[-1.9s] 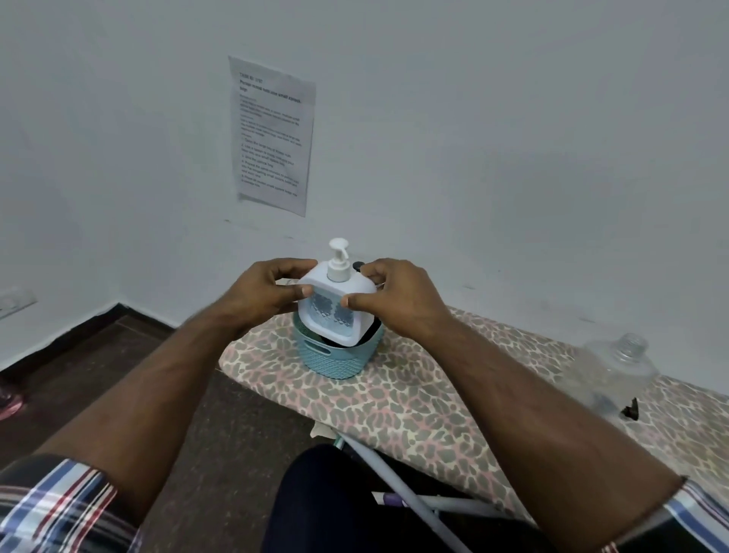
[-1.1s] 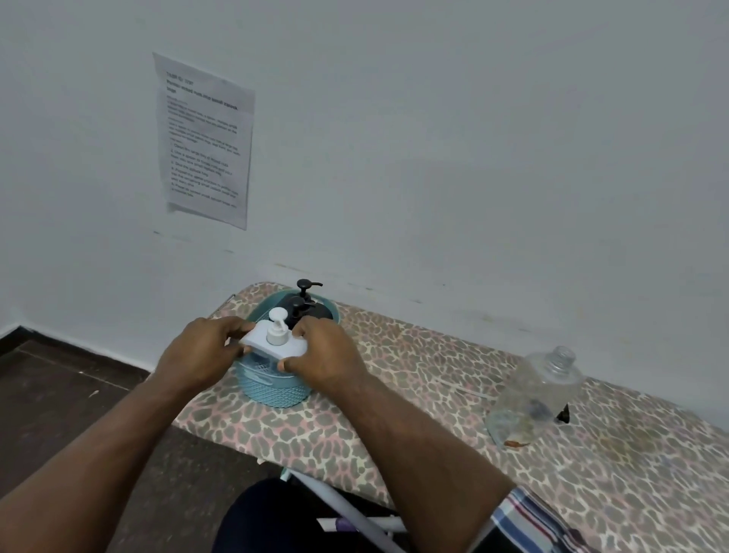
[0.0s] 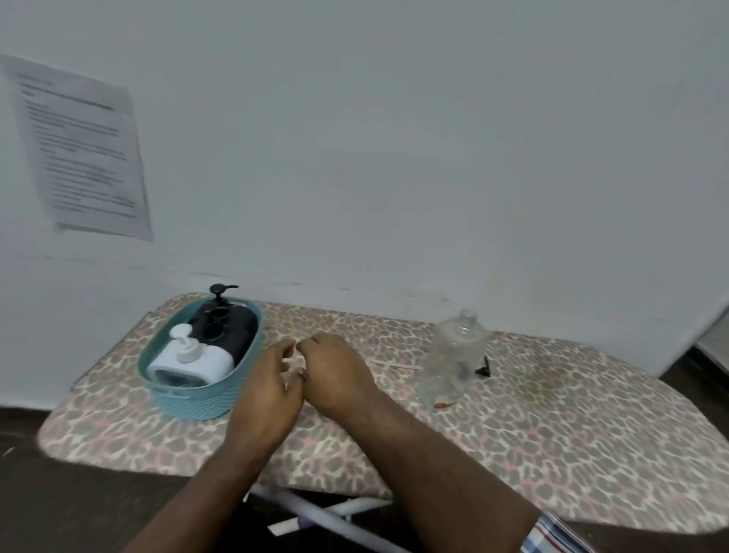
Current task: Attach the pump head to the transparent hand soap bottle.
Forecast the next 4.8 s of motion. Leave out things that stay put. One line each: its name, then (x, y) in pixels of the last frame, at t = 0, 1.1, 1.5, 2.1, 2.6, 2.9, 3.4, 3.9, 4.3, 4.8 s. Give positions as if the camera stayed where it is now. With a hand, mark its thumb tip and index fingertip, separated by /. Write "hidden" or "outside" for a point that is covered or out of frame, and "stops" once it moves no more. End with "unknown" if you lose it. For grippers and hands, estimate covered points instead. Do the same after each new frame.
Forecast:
transparent soap bottle: (453, 361) (397, 348) (386, 352) (387, 352) (390, 355) stops
black pump head with tube: (482, 369) (482, 369) (470, 364) (472, 352) (511, 249) (519, 187) (479, 192) (473, 178) (408, 271) (402, 298)
left hand: (297, 370)/(292, 341) (404, 356)/(385, 323) (388, 365)/(377, 331) (390, 364)/(377, 327) (395, 358)/(380, 315) (396, 351)/(382, 314) (395, 350)/(381, 316) (394, 351)/(381, 315) (397, 349)/(383, 314) (403, 339)/(391, 301)
right hand: (307, 366)/(301, 344) (502, 363)/(499, 356) (460, 355)/(461, 382) (464, 348)/(460, 362) (499, 250)/(498, 252) (510, 194)/(511, 186) (464, 204)/(468, 191) (462, 190)/(463, 178) (401, 282)/(401, 272) (397, 309)/(395, 282)

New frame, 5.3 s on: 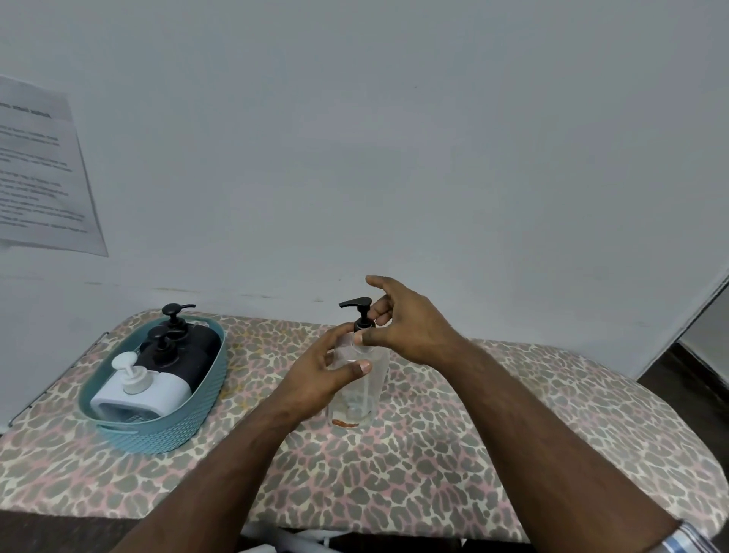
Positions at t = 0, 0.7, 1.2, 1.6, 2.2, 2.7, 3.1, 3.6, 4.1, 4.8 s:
right hand: (353, 337)/(364, 278) (358, 342)/(366, 281) (349, 340)/(369, 275) (362, 336)/(379, 275) (365, 334)/(375, 277) (357, 340)/(375, 277) (359, 336)/(367, 278) (360, 336)/(367, 280) (358, 334)/(364, 289) (354, 334)/(371, 286)

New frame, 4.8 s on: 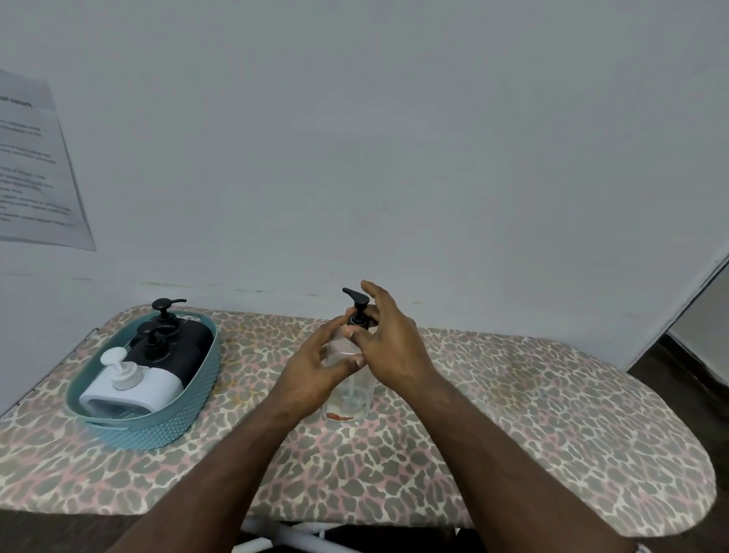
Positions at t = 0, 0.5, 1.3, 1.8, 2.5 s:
transparent soap bottle: (349, 374) (353, 371) (355, 363) (361, 307) (357, 307)
black pump head with tube: (359, 312) (356, 315) (360, 298) (366, 251) (361, 257)
left hand: (363, 354)/(353, 310) (353, 392)/(314, 347) (344, 400)/(329, 354) (348, 342)/(340, 301) (345, 342)/(337, 298)
right hand: (348, 327)/(364, 279) (387, 384)/(394, 347) (370, 392)/(374, 348) (376, 328)/(373, 296) (370, 332)/(377, 303)

